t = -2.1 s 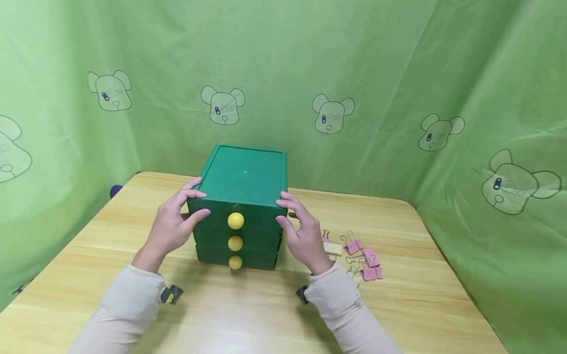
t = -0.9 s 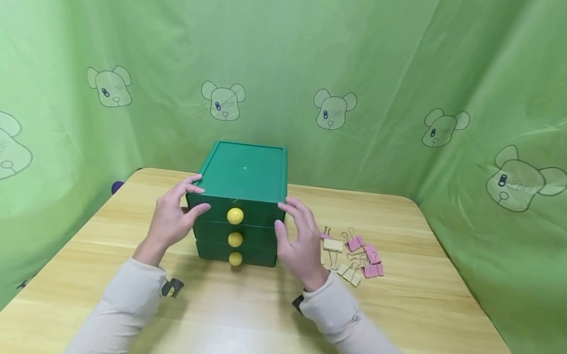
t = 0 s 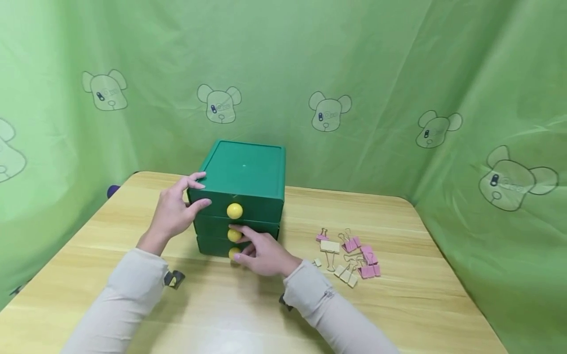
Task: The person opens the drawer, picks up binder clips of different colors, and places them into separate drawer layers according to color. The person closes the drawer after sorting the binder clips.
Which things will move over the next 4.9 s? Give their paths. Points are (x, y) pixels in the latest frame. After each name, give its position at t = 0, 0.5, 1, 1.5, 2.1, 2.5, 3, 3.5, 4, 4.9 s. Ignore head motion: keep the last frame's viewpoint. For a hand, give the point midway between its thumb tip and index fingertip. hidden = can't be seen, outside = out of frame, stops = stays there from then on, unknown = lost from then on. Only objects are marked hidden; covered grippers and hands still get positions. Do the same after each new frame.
green drawer with yellow knob: (235, 232) (234, 235) (231, 246) (229, 257) stops
right hand: (246, 241) (244, 249) (241, 275) (240, 298) (240, 302) (242, 301) (260, 281) (280, 264) (296, 252) (336, 236)

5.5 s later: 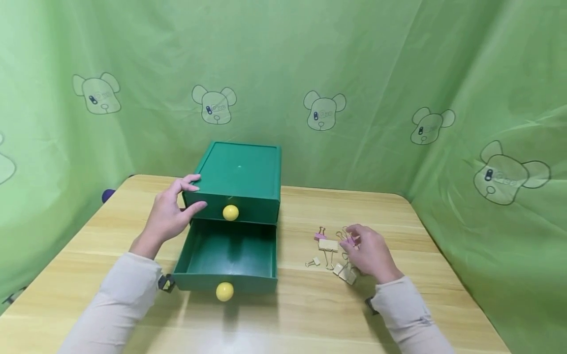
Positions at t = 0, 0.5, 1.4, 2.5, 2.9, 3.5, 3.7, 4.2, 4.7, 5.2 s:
pair of pink binder clips: (366, 268) (366, 268) (365, 265) (370, 259) (371, 255) (375, 251) (376, 251) (374, 249) (367, 246) (357, 242)
right hand: (357, 235) (368, 239) (371, 258) (378, 263) (378, 259) (376, 248) (377, 246) (376, 242) (370, 238) (361, 235)

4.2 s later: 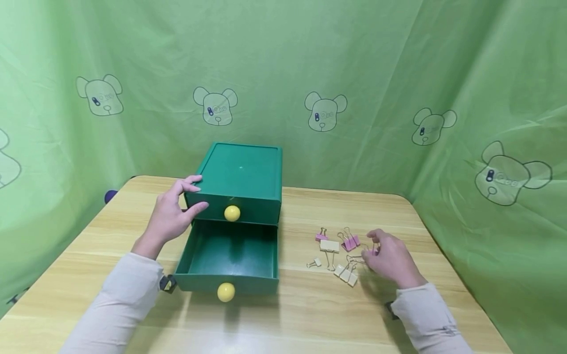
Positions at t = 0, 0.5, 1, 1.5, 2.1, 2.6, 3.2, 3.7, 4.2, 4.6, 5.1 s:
pair of pink binder clips: (375, 250) (368, 246) (358, 241) (349, 239) (338, 238) (327, 237) (317, 238) (305, 237) (299, 237) (291, 238) (283, 240)
right hand: (377, 243) (371, 239) (362, 236) (354, 234) (343, 232) (332, 231) (321, 231) (309, 231) (303, 231) (297, 232) (288, 234)

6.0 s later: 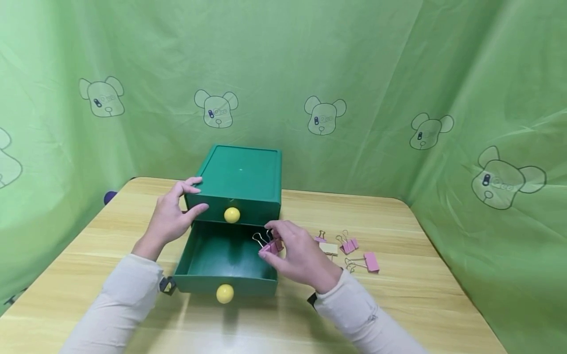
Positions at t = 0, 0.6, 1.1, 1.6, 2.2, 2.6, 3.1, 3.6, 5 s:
pair of pink binder clips: (270, 246) (265, 247) (264, 250) (262, 269) stops
right hand: (276, 240) (271, 242) (270, 244) (274, 242) (299, 235) (320, 232) (346, 232) (367, 235) (379, 259)

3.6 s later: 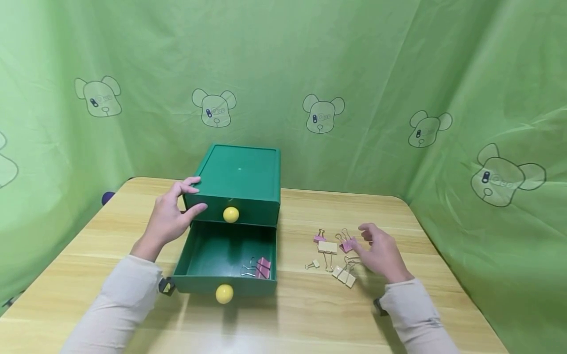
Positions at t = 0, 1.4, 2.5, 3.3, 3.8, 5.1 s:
large pink binder clip: hidden (370, 259) (374, 260) (375, 255) (375, 252) (360, 245)
right hand: (367, 234) (378, 258) (382, 258) (382, 252) (381, 248) (367, 242)

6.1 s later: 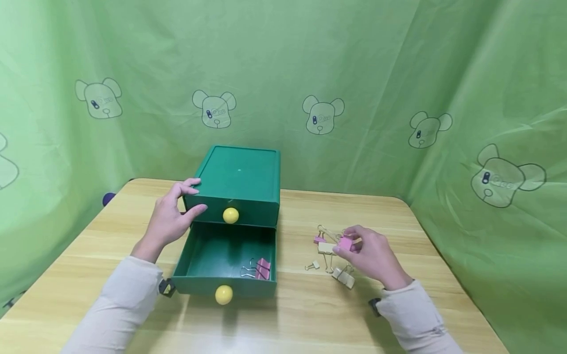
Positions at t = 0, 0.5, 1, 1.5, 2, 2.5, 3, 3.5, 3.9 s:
large pink binder clip: (346, 244) (335, 244) (326, 244) (319, 243) (313, 243) (306, 243) (296, 242) (286, 242) (277, 240)
right hand: (352, 242) (342, 243) (333, 243) (326, 243) (319, 242) (312, 243) (303, 243) (294, 241) (285, 242)

